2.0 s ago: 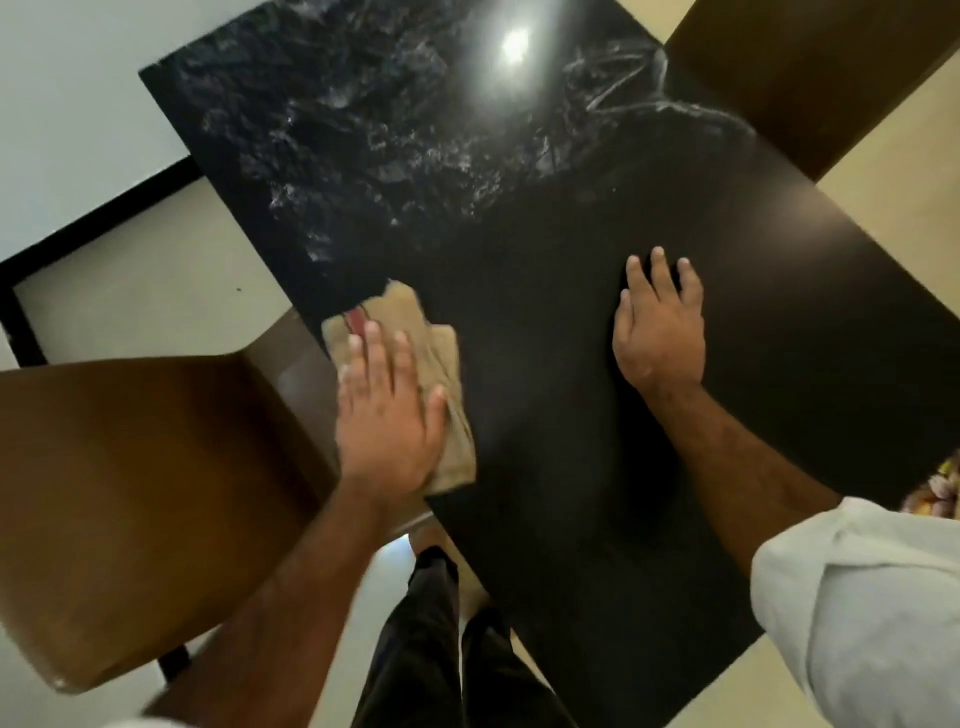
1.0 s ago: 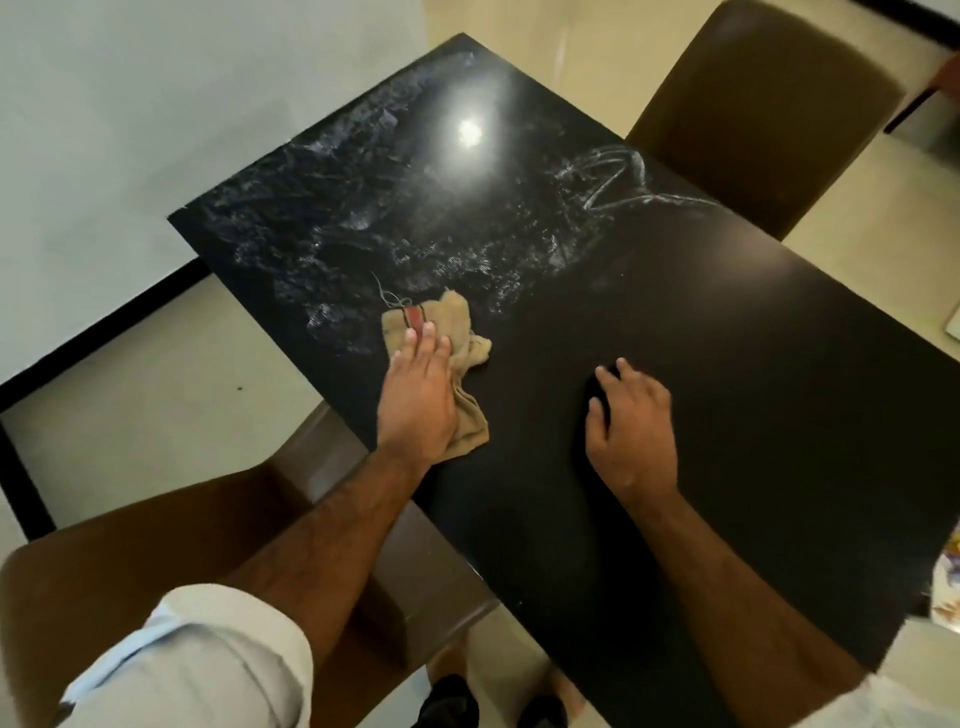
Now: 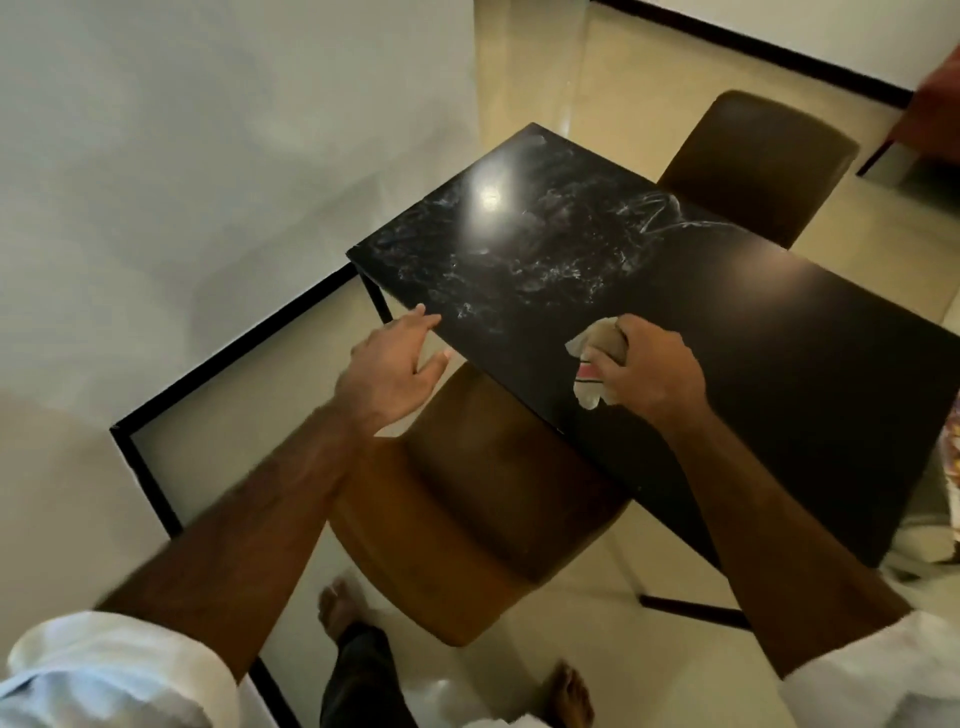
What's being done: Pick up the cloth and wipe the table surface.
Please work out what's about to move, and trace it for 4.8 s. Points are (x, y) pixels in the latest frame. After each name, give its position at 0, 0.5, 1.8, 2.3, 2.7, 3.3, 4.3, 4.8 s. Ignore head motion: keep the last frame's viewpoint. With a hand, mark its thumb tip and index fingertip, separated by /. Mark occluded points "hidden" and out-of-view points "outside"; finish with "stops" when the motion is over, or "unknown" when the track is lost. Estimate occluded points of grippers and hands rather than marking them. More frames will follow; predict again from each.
tan cloth with red stripe: (598, 360) (420, 255) (447, 252) (502, 295) (448, 280) (482, 264) (590, 254) (614, 259)
left hand: (449, 350)/(438, 311) (289, 232)/(294, 194) (416, 224)/(434, 210) (432, 222)/(450, 205) (433, 219)/(451, 205) (473, 216)/(494, 202) (530, 197)/(550, 186) (537, 191)/(560, 180)
right hand: (587, 351)/(606, 337) (434, 249)/(448, 225) (424, 267)/(449, 251) (485, 280)/(519, 279) (428, 270)/(461, 267) (467, 251)/(498, 246) (580, 234)/(612, 237) (611, 239)/(646, 249)

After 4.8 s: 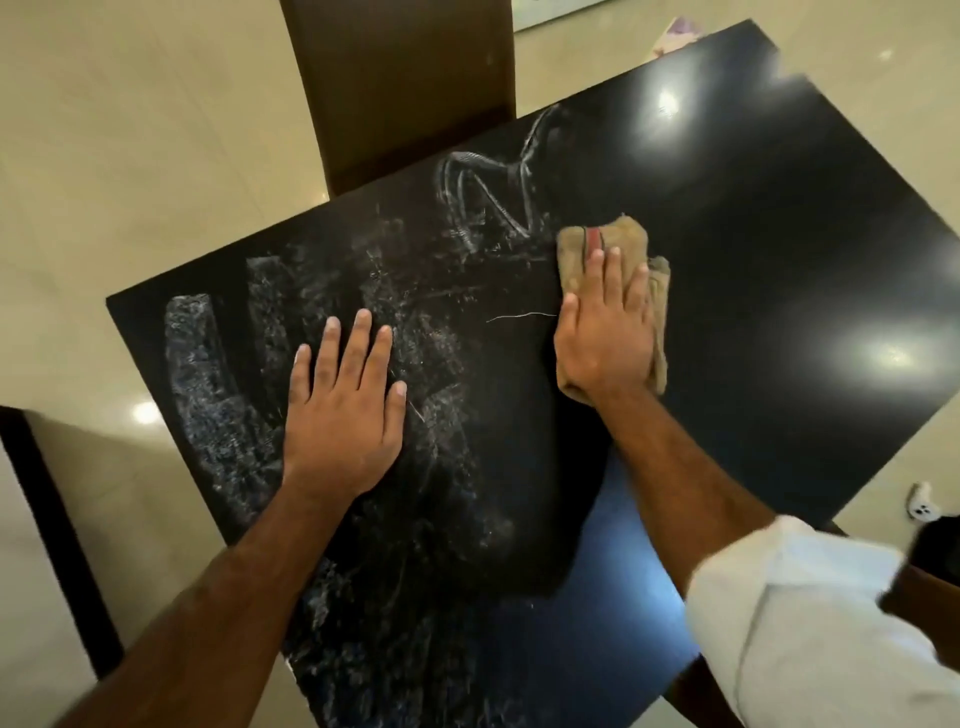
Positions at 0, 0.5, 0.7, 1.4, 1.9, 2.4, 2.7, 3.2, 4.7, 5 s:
tan cloth with red stripe: (612, 309) (632, 274) (552, 214) (570, 148) (585, 175) (529, 252) (510, 184) (418, 238) (359, 322) (166, 344)
left hand: (395, 380)/(375, 324) (408, 321)/(383, 271) (406, 321)/(383, 270) (434, 269)/(408, 219) (431, 268)/(405, 221) (348, 278)/(308, 237) (345, 283)/(307, 240) (447, 225)/(393, 171) (417, 318)/(390, 266) (213, 314)/(165, 271)
right hand: (572, 296)/(605, 254) (596, 261)/(623, 226) (514, 200)/(535, 155) (531, 129)/(547, 88) (546, 158)/(562, 117) (497, 247)/(511, 198) (472, 166)/(494, 124) (539, 223)/(540, 191) (447, 260)/(455, 221) (442, 260)/(451, 221)

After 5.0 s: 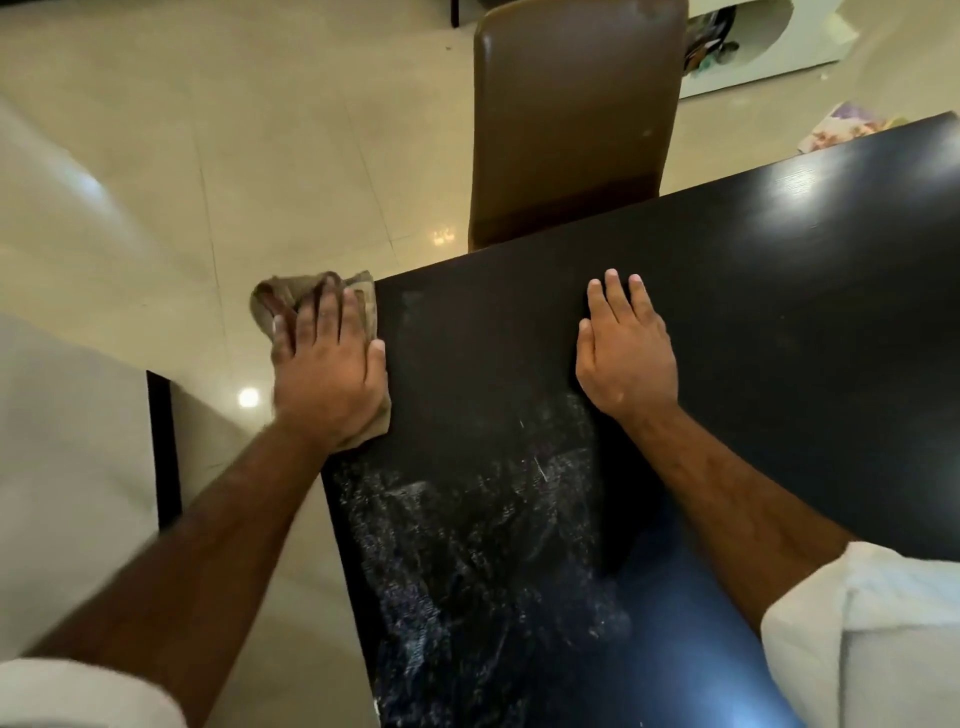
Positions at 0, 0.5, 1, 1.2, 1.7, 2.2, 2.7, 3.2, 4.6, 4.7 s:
tan cloth with red stripe: (327, 357) (336, 359) (499, 474) (459, 424) (504, 506) (579, 547) (571, 454) (398, 531) outside outside
left hand: (372, 338)/(339, 292) (388, 347)/(365, 295) (550, 484)/(535, 421) (493, 407)/(467, 347) (542, 488)/(499, 423) (617, 541)/(589, 466) (617, 450)/(583, 382) (433, 512)/(398, 444) outside outside
right hand: (587, 320)/(601, 282) (590, 319)/(600, 281) (615, 329)/(597, 281) (623, 340)/(608, 297) (629, 352)/(619, 304) (665, 428)/(657, 376) (696, 427)/(678, 383) (684, 430)/(672, 386) (521, 504)/(522, 439) (522, 507)/(519, 442)

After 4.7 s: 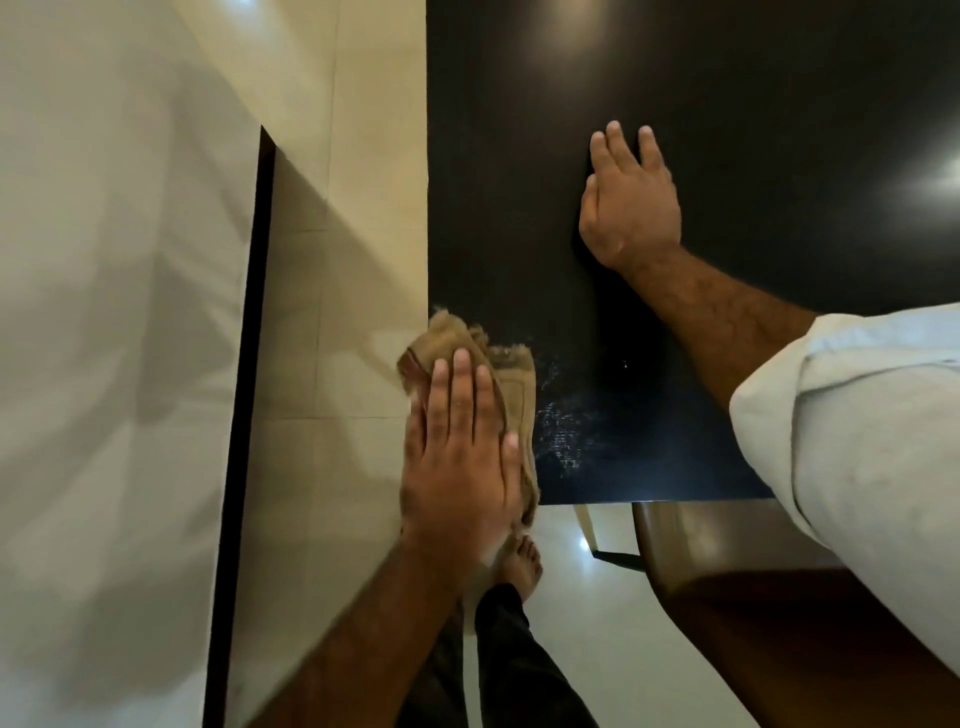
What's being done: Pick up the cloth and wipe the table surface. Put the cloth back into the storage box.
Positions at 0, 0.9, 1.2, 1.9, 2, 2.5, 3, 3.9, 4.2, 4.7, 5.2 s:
tan cloth with red stripe: (474, 413) (632, 378) (528, 412) (547, 377) (546, 400) (623, 531) hidden hidden hidden outside outside
left hand: (509, 432)/(472, 370) (675, 392)/(663, 323) (560, 437)/(546, 369) (585, 385)/(578, 317) (576, 412)/(581, 346) (590, 469)/(600, 430) outside unknown
right hand: (590, 178)/(604, 134) (743, 347)/(740, 315) (763, 349)/(752, 315) (730, 358)/(731, 322) (690, 379)/(688, 342) (568, 629)/(641, 500) unknown

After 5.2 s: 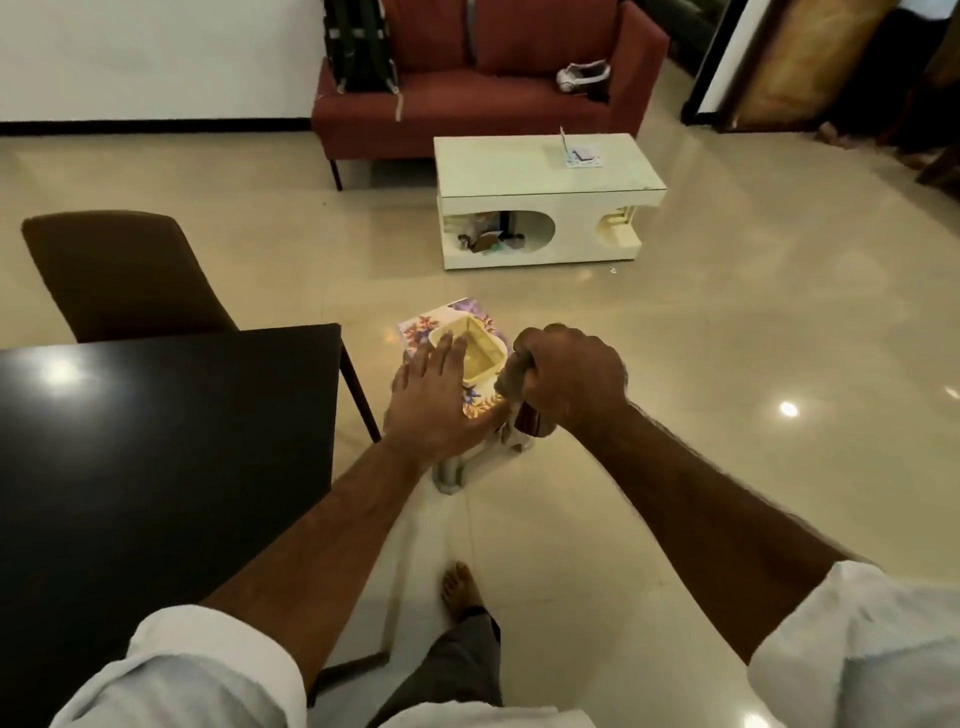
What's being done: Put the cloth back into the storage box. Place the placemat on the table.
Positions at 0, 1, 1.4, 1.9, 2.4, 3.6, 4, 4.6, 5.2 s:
tan cloth with red stripe: (522, 387) (466, 332) (469, 348) (467, 361) (451, 357) (445, 371) (444, 373) (462, 364) (464, 343)
pale yellow plastic basket: (471, 348) (471, 348) (471, 348) (466, 348) (450, 345) (444, 361) (442, 365) (460, 358) (463, 339)
purple floral placemat: (465, 357) (465, 357) (465, 357) (465, 357) (462, 349) (463, 347) (473, 353) (514, 229) (453, 217)
purple floral placemat: hidden hidden hidden hidden hidden hidden hidden (473, 276) (376, 280)
left hand: (510, 402)/(458, 337) (456, 314)/(450, 304) (459, 317)/(445, 309) (450, 356)/(446, 363) (433, 358)/(432, 361) (426, 367)/(423, 377) (422, 373)/(419, 379) (442, 364)/(438, 372) (415, 248)/(419, 259)
right hand: (524, 363)/(524, 356) (474, 334)/(489, 349) (488, 346)/(504, 350) (498, 333)/(511, 331) (500, 347)/(515, 345) (501, 347)/(523, 342) (517, 363)/(528, 365) (561, 235)/(569, 245) (507, 248)/(507, 243)

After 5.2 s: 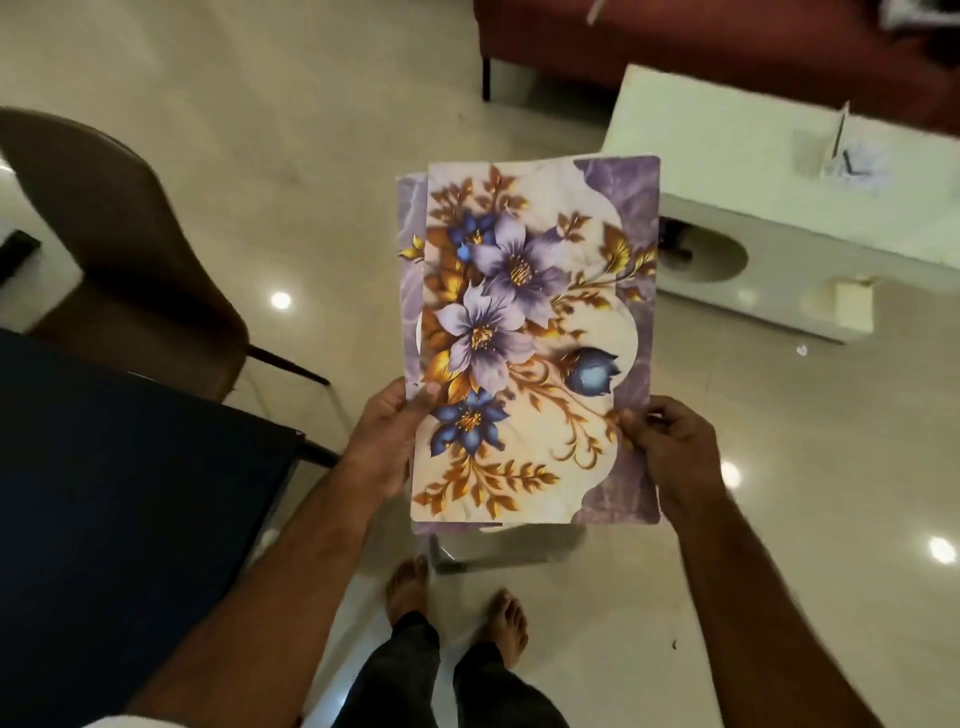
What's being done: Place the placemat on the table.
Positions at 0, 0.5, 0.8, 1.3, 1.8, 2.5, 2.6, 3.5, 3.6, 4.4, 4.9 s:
tan cloth with red stripe: (495, 493) (491, 513) (491, 513) hidden hidden hidden hidden hidden hidden hidden hidden
pale yellow plastic basket: (495, 490) (491, 511) (491, 511) hidden hidden hidden hidden hidden hidden hidden hidden
purple floral placemat: (537, 342) (390, 278) (199, 278) outside outside outside outside outside stops
purple floral placemat: (413, 338) (261, 331) (49, 396) outside outside outside stops
left hand: (441, 386)/(450, 391) (128, 468)/(179, 454) outside outside outside outside outside outside outside outside outside
right hand: (619, 422)/(622, 417) (558, 355)/(550, 348) (386, 314)/(386, 315) outside outside outside outside (14, 344)/(35, 341) (11, 346)/(33, 342) (19, 349)/(39, 343) (10, 348)/(26, 340)

